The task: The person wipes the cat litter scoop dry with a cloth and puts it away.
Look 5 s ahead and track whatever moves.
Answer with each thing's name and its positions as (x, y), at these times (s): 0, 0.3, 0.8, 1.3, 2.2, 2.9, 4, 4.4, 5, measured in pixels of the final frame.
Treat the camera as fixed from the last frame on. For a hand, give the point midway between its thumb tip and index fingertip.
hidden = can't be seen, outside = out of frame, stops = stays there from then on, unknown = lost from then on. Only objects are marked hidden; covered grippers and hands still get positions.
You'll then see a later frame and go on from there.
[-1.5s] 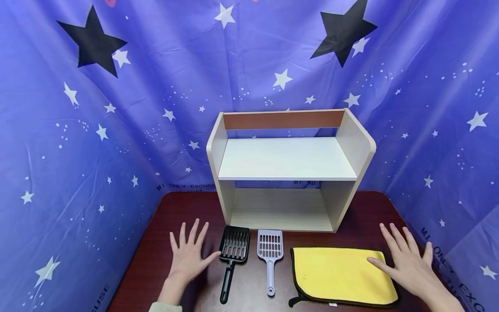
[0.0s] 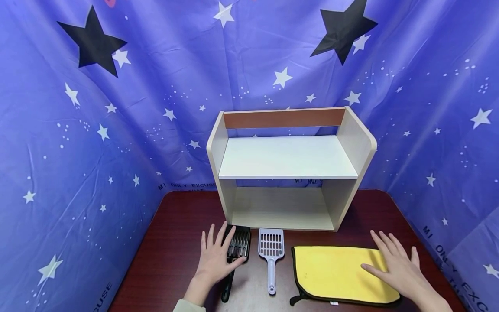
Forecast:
yellow cloth with black trim: (345, 275) (345, 275) (345, 275) (345, 275) (345, 275) (345, 275) (343, 275) (334, 273) (323, 262)
left hand: (243, 244) (248, 248) (255, 256) (260, 260) (271, 270) (272, 274) (276, 277) (272, 279) (264, 279)
right hand: (372, 248) (368, 250) (362, 255) (357, 259) (344, 257) (342, 255) (346, 262) (343, 260) (339, 254)

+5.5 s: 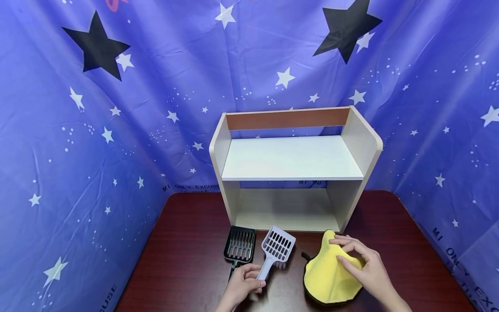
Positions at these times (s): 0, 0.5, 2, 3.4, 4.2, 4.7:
light purple litter scoop: (275, 251) (276, 247) (291, 255) (295, 260) (290, 259) (289, 256)
yellow cloth with black trim: (331, 270) (327, 264) (319, 264) (321, 265) (318, 260) (312, 259)
left hand: (268, 278) (268, 274) (282, 279) (282, 281) (275, 278) (275, 273)
right hand: (344, 260) (342, 248) (312, 247) (317, 242) (317, 246) (307, 246)

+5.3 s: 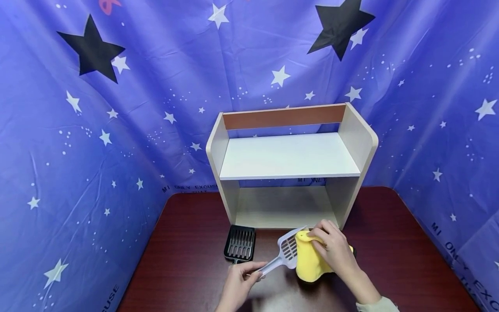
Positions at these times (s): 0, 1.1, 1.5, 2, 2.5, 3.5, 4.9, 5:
light purple litter scoop: (286, 255) (273, 250) (279, 257) (282, 259) (278, 259) (272, 254) (276, 256) (276, 255)
yellow cloth with black trim: (313, 257) (320, 240) (314, 237) (293, 241) (285, 246) (310, 260) (288, 245) (290, 245)
left hand: (268, 271) (248, 262) (253, 263) (257, 261) (252, 261) (243, 260) (249, 261) (249, 260)
right hand: (314, 239) (329, 226) (321, 226) (298, 242) (291, 253) (307, 247) (299, 254) (301, 252)

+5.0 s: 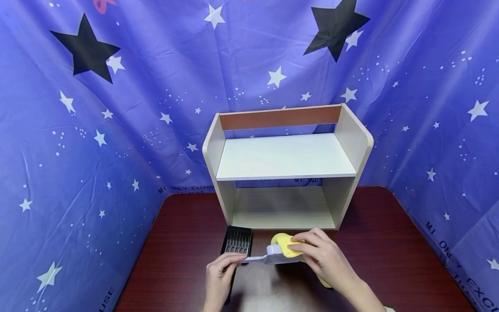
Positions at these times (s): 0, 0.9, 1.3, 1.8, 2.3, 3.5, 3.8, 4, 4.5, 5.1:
light purple litter scoop: (273, 256) (282, 253) (283, 253) (283, 251) (276, 246) (275, 230) (275, 228) (269, 223) (274, 216) (277, 216)
yellow cloth with black trim: (287, 245) (319, 250) (318, 253) (319, 253) (322, 254) (320, 244) (320, 243) (321, 239) (303, 245) (301, 240)
left hand: (246, 260) (250, 259) (252, 255) (250, 250) (246, 248) (246, 235) (248, 235) (243, 234) (250, 233) (264, 244)
right hand: (297, 252) (308, 225) (296, 232) (299, 235) (310, 234) (312, 221) (319, 219) (324, 221) (309, 230) (309, 223)

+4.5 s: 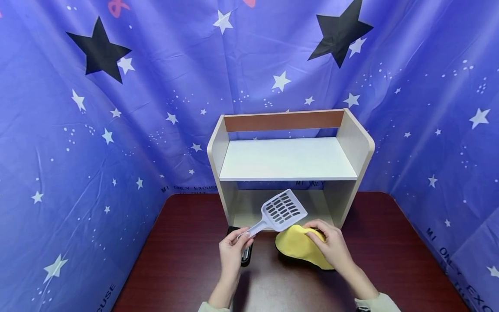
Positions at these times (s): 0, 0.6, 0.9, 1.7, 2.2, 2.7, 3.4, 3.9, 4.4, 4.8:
light purple litter scoop: (275, 217) (278, 217) (277, 219) (282, 226) (282, 229) (281, 231) (275, 225) (277, 228) (278, 231) (278, 232)
yellow cloth with black trim: (303, 246) (301, 241) (301, 243) (305, 242) (310, 241) (312, 239) (300, 249) (303, 248) (309, 243) (312, 241)
left hand: (252, 233) (265, 244) (267, 246) (270, 254) (269, 257) (268, 259) (264, 253) (265, 256) (265, 259) (264, 260)
right hand: (310, 231) (310, 225) (305, 230) (313, 227) (317, 224) (319, 223) (304, 235) (308, 232) (316, 227) (318, 225)

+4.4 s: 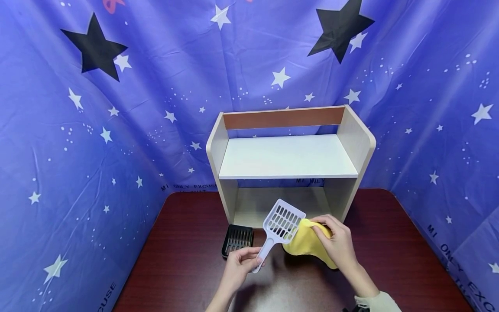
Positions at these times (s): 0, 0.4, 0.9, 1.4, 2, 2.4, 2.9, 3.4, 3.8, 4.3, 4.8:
light purple litter scoop: (278, 230) (278, 231) (277, 229) (275, 226) (275, 222) (275, 216) (273, 209) (268, 197) (261, 184) (252, 168) (244, 163)
yellow cloth with black trim: (310, 241) (313, 239) (316, 239) (317, 241) (318, 242) (318, 243) (319, 244) (318, 245) (318, 245) (319, 248) (318, 250)
left hand: (266, 257) (264, 259) (262, 257) (261, 254) (261, 249) (261, 243) (259, 236) (255, 223) (250, 210) (244, 192) (241, 181)
right hand: (316, 225) (319, 223) (324, 223) (327, 224) (328, 226) (329, 227) (329, 227) (327, 228) (328, 229) stops

